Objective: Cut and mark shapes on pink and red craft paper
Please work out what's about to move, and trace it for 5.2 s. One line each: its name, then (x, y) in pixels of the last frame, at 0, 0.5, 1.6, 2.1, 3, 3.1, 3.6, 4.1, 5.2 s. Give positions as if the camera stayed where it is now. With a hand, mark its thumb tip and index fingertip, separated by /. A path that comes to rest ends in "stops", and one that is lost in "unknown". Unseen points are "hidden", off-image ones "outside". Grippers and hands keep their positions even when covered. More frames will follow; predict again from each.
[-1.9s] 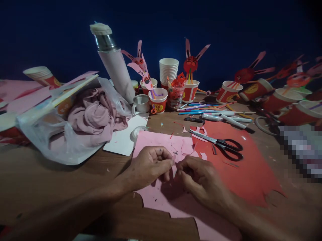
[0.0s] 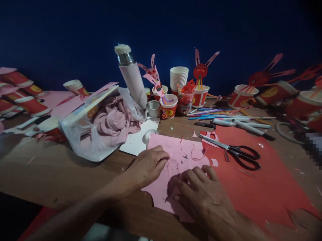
small pink paper strip: hidden hidden (170, 176) (174, 177) (180, 176) (180, 176) (179, 183) (180, 187) (182, 188)
left hand: (166, 159)/(170, 162) (165, 160)/(170, 161) (166, 166)/(163, 170) (167, 172)/(167, 176) (174, 169)/(171, 173) (173, 167)/(172, 171) (176, 208)/(179, 187) (176, 207)/(177, 185) (175, 200)/(179, 184)
right hand: (175, 193)/(177, 189) (172, 183)/(172, 184) (178, 189)/(176, 198) (187, 192)/(177, 188) (186, 202)/(179, 194) (186, 199)/(179, 194) (183, 201)/(181, 199) (219, 161)/(209, 161) (191, 184)/(189, 186)

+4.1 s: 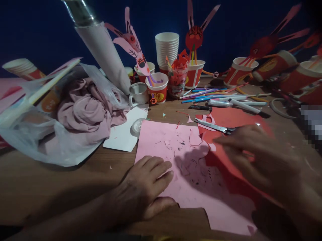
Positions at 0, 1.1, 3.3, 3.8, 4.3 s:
small pink paper strip: (177, 179) (179, 179) (179, 169) stops
white marker pen with black end: (247, 108) (247, 108) (247, 108) (238, 103) (237, 105)
black marker cap: (265, 115) (265, 115) (265, 115) (249, 109) (229, 100)
left hand: (174, 201)/(173, 177) (173, 193)/(175, 176) unknown
right hand: (220, 148)/(210, 149) (189, 173)/(187, 176) (203, 107)/(201, 100) (231, 98)/(229, 92) (229, 126)/(217, 132)

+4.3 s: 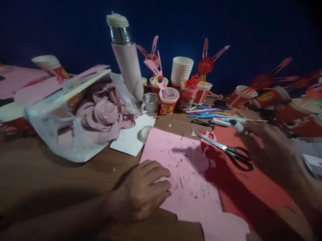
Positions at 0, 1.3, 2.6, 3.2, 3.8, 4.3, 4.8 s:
white marker pen with black end: (240, 128) (220, 140) (301, 131) (226, 164) (225, 190) (220, 192) (221, 192)
black marker cap: (233, 123) (212, 113) (144, 186) (132, 179) (121, 172) stops
left hand: (166, 191)/(171, 190) (162, 186)/(170, 173) (153, 199)/(160, 203) (159, 161)/(159, 156) (169, 205)/(172, 184) (168, 216)/(170, 188) (170, 215)/(168, 189)
right hand: (233, 147)/(221, 150) (217, 159)/(207, 163) (273, 135)/(239, 134) (211, 163)/(206, 159) (198, 181)/(196, 178) (188, 182)/(187, 180) (187, 180)/(186, 179)

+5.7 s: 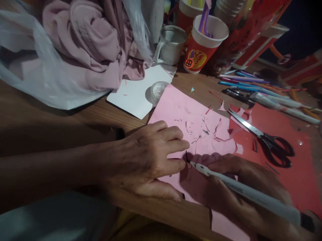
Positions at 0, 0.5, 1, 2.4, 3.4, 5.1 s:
white marker pen with black end: (250, 192) (254, 201) (257, 193) (256, 200) (274, 193) (288, 192)
left hand: (181, 197)/(180, 166) (182, 198)/(180, 167) (179, 191)/(178, 166) (175, 184)/(176, 166) (183, 194)/(180, 166) (182, 186)/(180, 165)
right hand: (213, 174)/(211, 175) (214, 181)/(213, 184) (216, 171)/(215, 172) (215, 181)/(214, 184) (228, 172)/(227, 174) (246, 177)/(244, 176)

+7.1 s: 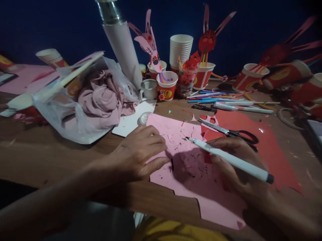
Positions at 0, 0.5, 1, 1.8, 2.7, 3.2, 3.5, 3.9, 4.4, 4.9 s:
white marker pen with black end: (230, 159) (215, 161) (207, 159) (212, 157) (201, 162) (201, 164) (203, 164) (202, 165) (202, 164) (201, 162)
left hand: (168, 159)/(166, 154) (169, 185)/(170, 174) (170, 192)/(172, 176) (170, 192)/(170, 177) (168, 194)/(171, 173) stops
right hand: (213, 156)/(212, 147) (198, 157)/(199, 161) (190, 157)/(193, 162) (194, 154)/(197, 157) (185, 160)/(186, 160) (184, 162)/(184, 162) (186, 161)/(186, 161) (185, 162)/(186, 163) (187, 161)/(187, 162) (185, 159)/(187, 160)

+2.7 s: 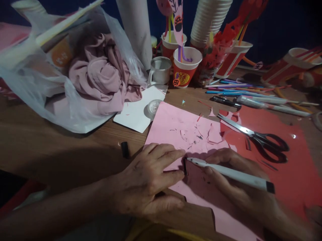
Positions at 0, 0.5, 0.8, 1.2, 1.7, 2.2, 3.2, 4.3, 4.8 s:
small pink paper strip: (185, 167) (185, 167) (185, 167) (185, 167) (185, 167) (185, 167) (185, 167) (199, 162) (198, 167)
white marker pen with black end: (230, 173) (228, 175) (231, 175) (230, 176) (230, 175) (228, 172) (290, 158) (262, 164) (254, 173)
left hand: (183, 206)/(185, 177) (183, 207)/(183, 177) (183, 206)/(183, 178) (183, 205)/(183, 177) (183, 205)/(184, 176) (182, 205)/(184, 177) (181, 194)/(188, 190) (210, 200)/(202, 170) (209, 203)/(198, 172)
right hand: (206, 166)/(208, 166) (204, 168)/(204, 167) (206, 167)/(207, 167) (205, 167)/(206, 169) (207, 167)/(207, 168) (205, 164)/(207, 166) (262, 149)/(259, 147) (237, 159)/(240, 161) (229, 166)/(231, 165)

